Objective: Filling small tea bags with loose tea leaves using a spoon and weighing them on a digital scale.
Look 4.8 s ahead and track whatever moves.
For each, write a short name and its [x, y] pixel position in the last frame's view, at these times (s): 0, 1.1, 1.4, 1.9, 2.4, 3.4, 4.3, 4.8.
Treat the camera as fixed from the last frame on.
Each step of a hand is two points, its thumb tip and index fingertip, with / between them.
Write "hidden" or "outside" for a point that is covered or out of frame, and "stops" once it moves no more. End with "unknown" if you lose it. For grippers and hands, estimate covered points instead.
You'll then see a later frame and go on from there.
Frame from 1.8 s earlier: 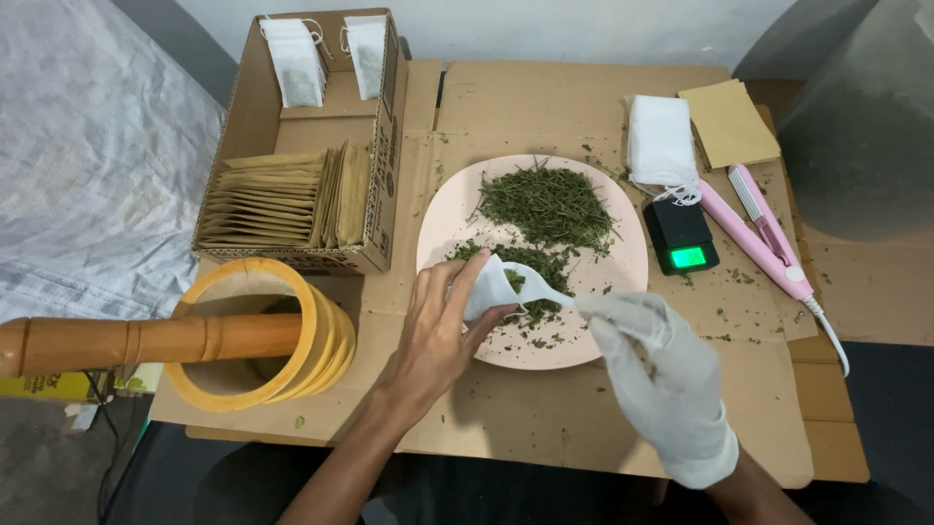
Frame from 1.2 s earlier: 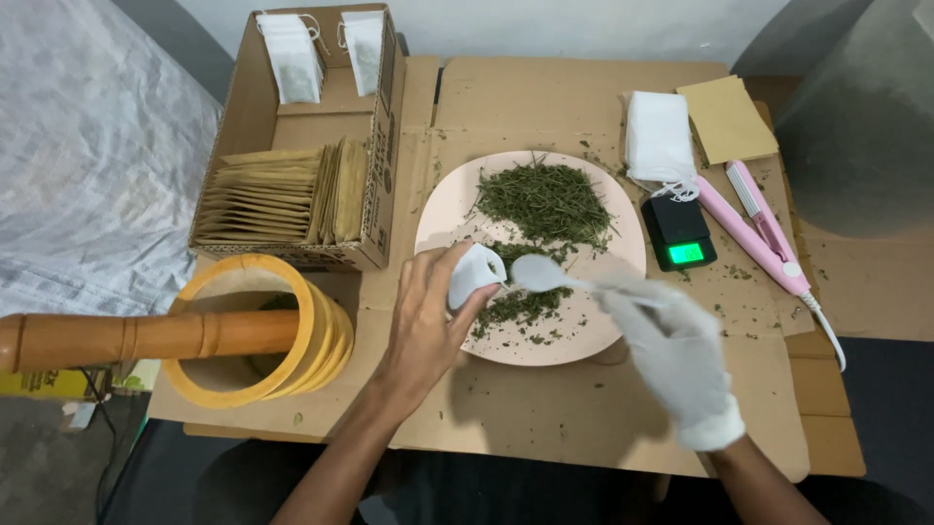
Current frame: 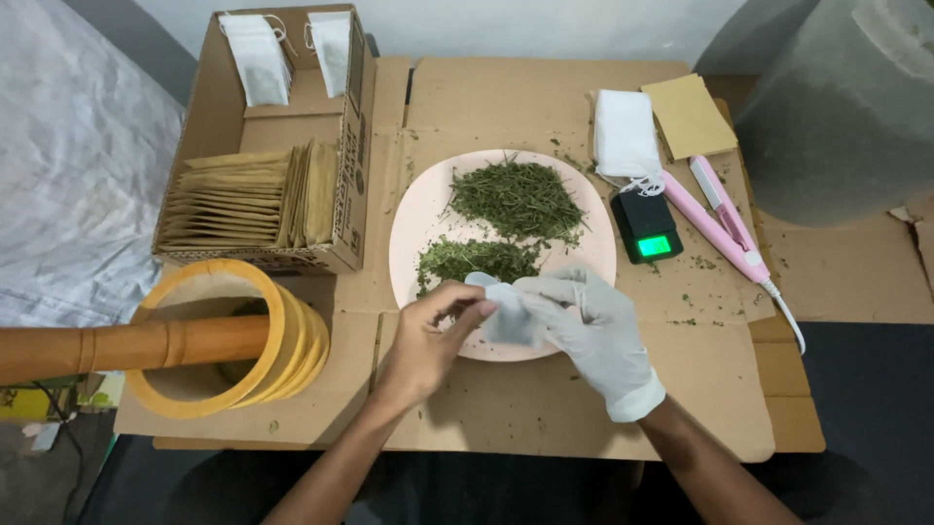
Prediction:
small white drawstring tea bag: [509, 315] [509, 304] [525, 296] [527, 294] [527, 284] [500, 283] [517, 299] [563, 262]
right hand: [522, 299]/[520, 282] [493, 344]/[499, 307] [495, 321]/[490, 298] [496, 316]/[502, 294] [499, 318]/[502, 300] [509, 322]/[517, 290] [505, 317]/[518, 287] [585, 258]/[592, 266]

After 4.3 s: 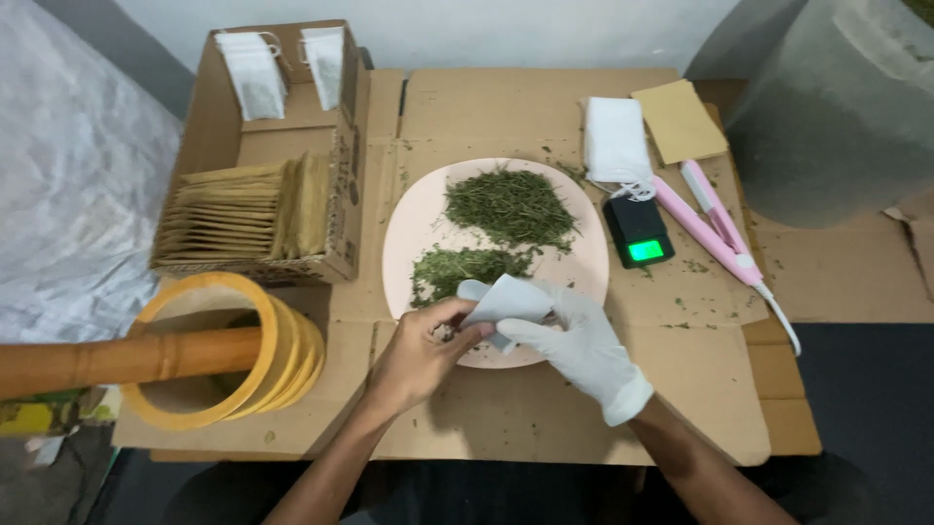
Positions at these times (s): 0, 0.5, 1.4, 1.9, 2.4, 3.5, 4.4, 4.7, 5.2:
small white drawstring tea bag: [509, 305] [554, 267] [651, 213] [652, 209] [604, 232] [320, 83] [312, 68] stops
left hand: [493, 328]/[497, 316] [479, 319]/[484, 313] [461, 309]/[467, 303] [460, 307]/[466, 300] [562, 256]/[518, 200] [331, 118]/[307, 104] [334, 116]/[301, 104] [296, 81]/[277, 91] [605, 174]/[637, 137]
right hand: [497, 324]/[509, 293] [574, 263]/[582, 271] [693, 223]/[709, 210] [668, 213]/[704, 167] [608, 220]/[622, 209] [327, 78]/[333, 76] [373, 92]/[375, 20] [435, 178]/[433, 128] [596, 236]/[645, 182]

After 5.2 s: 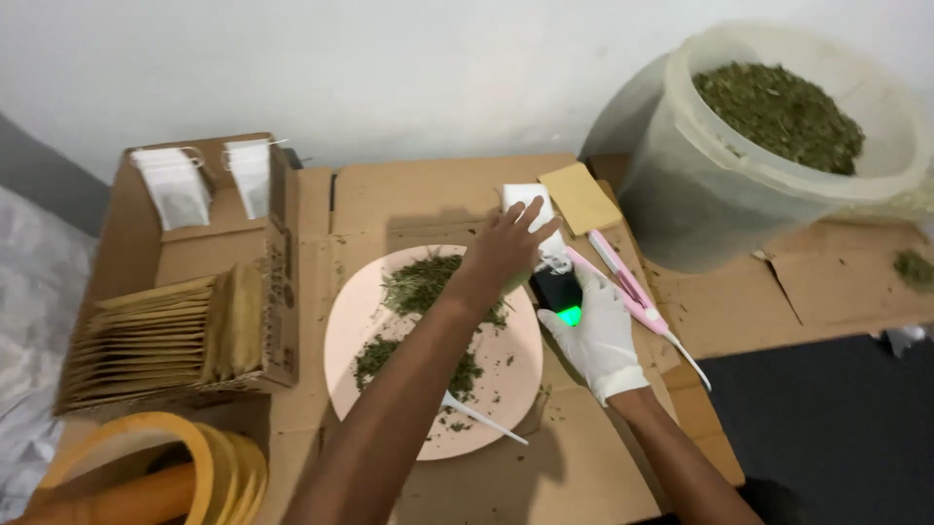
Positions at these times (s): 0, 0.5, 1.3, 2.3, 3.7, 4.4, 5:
white plastic spoon: [464, 408] [464, 408] [464, 408] [464, 408] [509, 343] [485, 337] [522, 334]
small white drawstring tea bag: hidden hidden [522, 230] [500, 296] [316, 348] [341, 358] [337, 360]
stack of empty white tea bags: [531, 216] [497, 208] [507, 214] [509, 228] stops
left hand: [535, 251]/[557, 218] [516, 244]/[509, 226] [514, 225]/[517, 225] [502, 282]/[492, 284] [311, 351]/[311, 342] [337, 364]/[338, 350] [335, 363]/[336, 355]
right hand: [536, 312]/[570, 260] [539, 309]/[560, 268] [522, 255]/[523, 234] [542, 270]/[540, 254] [520, 339]/[514, 347] [492, 340]/[485, 335] [532, 329]/[525, 337]

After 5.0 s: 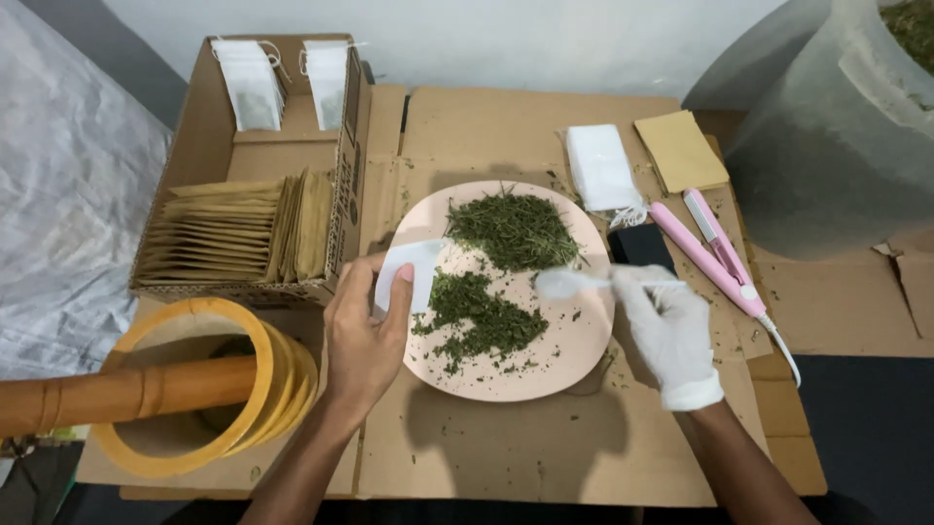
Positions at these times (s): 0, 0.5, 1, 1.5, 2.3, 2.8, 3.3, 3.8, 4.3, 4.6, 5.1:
white plastic spoon: [601, 283] [540, 292] [542, 285] [550, 279] [547, 285] [548, 276] [530, 292] [572, 309] [597, 300] [596, 314] [607, 300]
right hand: [614, 279]/[605, 286] [543, 294]/[536, 284] [553, 285]/[541, 279] [564, 280]/[552, 272] [559, 289]/[547, 282] [554, 284]/[545, 274] [539, 292]/[532, 287] [586, 307]/[575, 307] [612, 293]/[600, 300] [605, 303]/[597, 308] [617, 291]/[608, 295]

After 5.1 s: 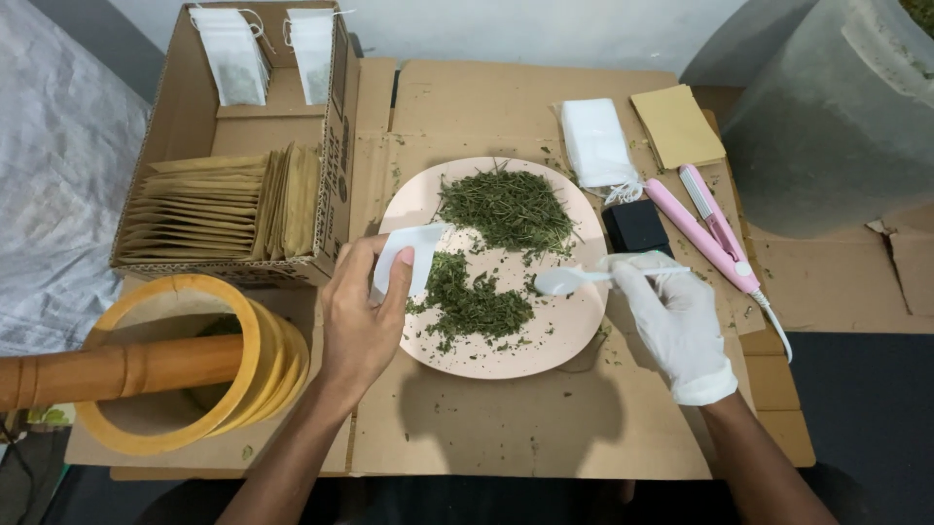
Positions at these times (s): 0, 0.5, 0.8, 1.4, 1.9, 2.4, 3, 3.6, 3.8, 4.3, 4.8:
white plastic spoon: [601, 276] [588, 279] [592, 285] [589, 272] [595, 265] [591, 272] [569, 285] stops
small white drawstring tea bag: [407, 260] [407, 261] [406, 260] [406, 260] [406, 258] [406, 259] [430, 269] [436, 280] [440, 286] [484, 332] [482, 350]
left hand: [401, 259]/[406, 252] [405, 260]/[408, 252] [403, 259]/[409, 251] [401, 260]/[408, 253] [400, 260]/[407, 253] [400, 260]/[405, 251] [423, 268]/[433, 258] [436, 270]/[426, 250] [444, 279]/[421, 242] [496, 332]/[487, 296] [491, 336]/[482, 307]
right hand: [611, 267]/[602, 271] [599, 271]/[592, 289] [609, 274]/[596, 281] [608, 272]/[594, 271] [609, 267]/[600, 266] [608, 269]/[598, 276] [580, 276]/[571, 283] [590, 273]/[593, 271] [610, 272]/[622, 264] [527, 351]/[522, 319] [508, 366]/[487, 334]

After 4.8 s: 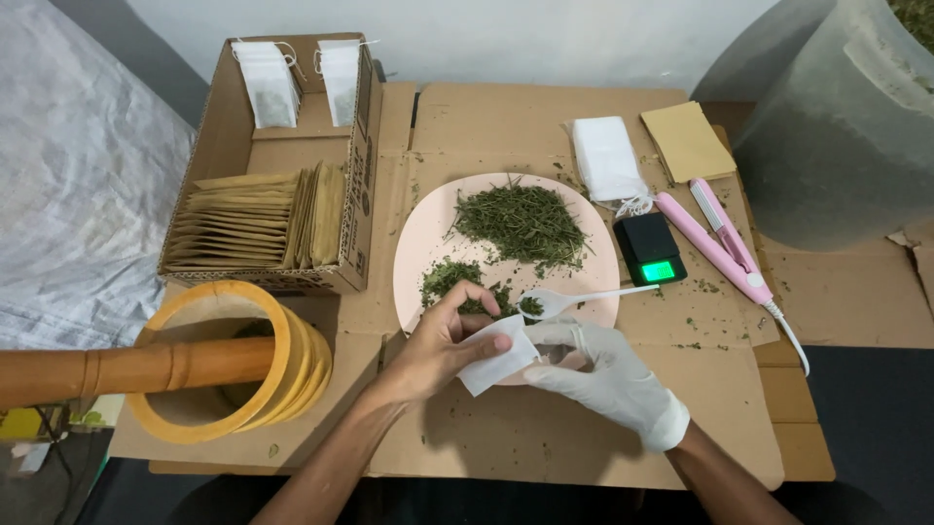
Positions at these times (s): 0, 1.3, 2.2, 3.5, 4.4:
white plastic spoon: [582, 298] [582, 298] [594, 294] [549, 325] [570, 296]
small white drawstring tea bag: [496, 356] [459, 291] [475, 294] [471, 292] [473, 284]
left hand: [505, 341]/[497, 315] [453, 292]/[463, 285] [470, 304]/[479, 300] [476, 303]/[481, 287] [471, 296]/[475, 287]
right hand: [522, 371]/[502, 341] [623, 298]/[628, 343] [647, 272]/[627, 279] [580, 367]/[568, 342] [593, 279]/[586, 287]

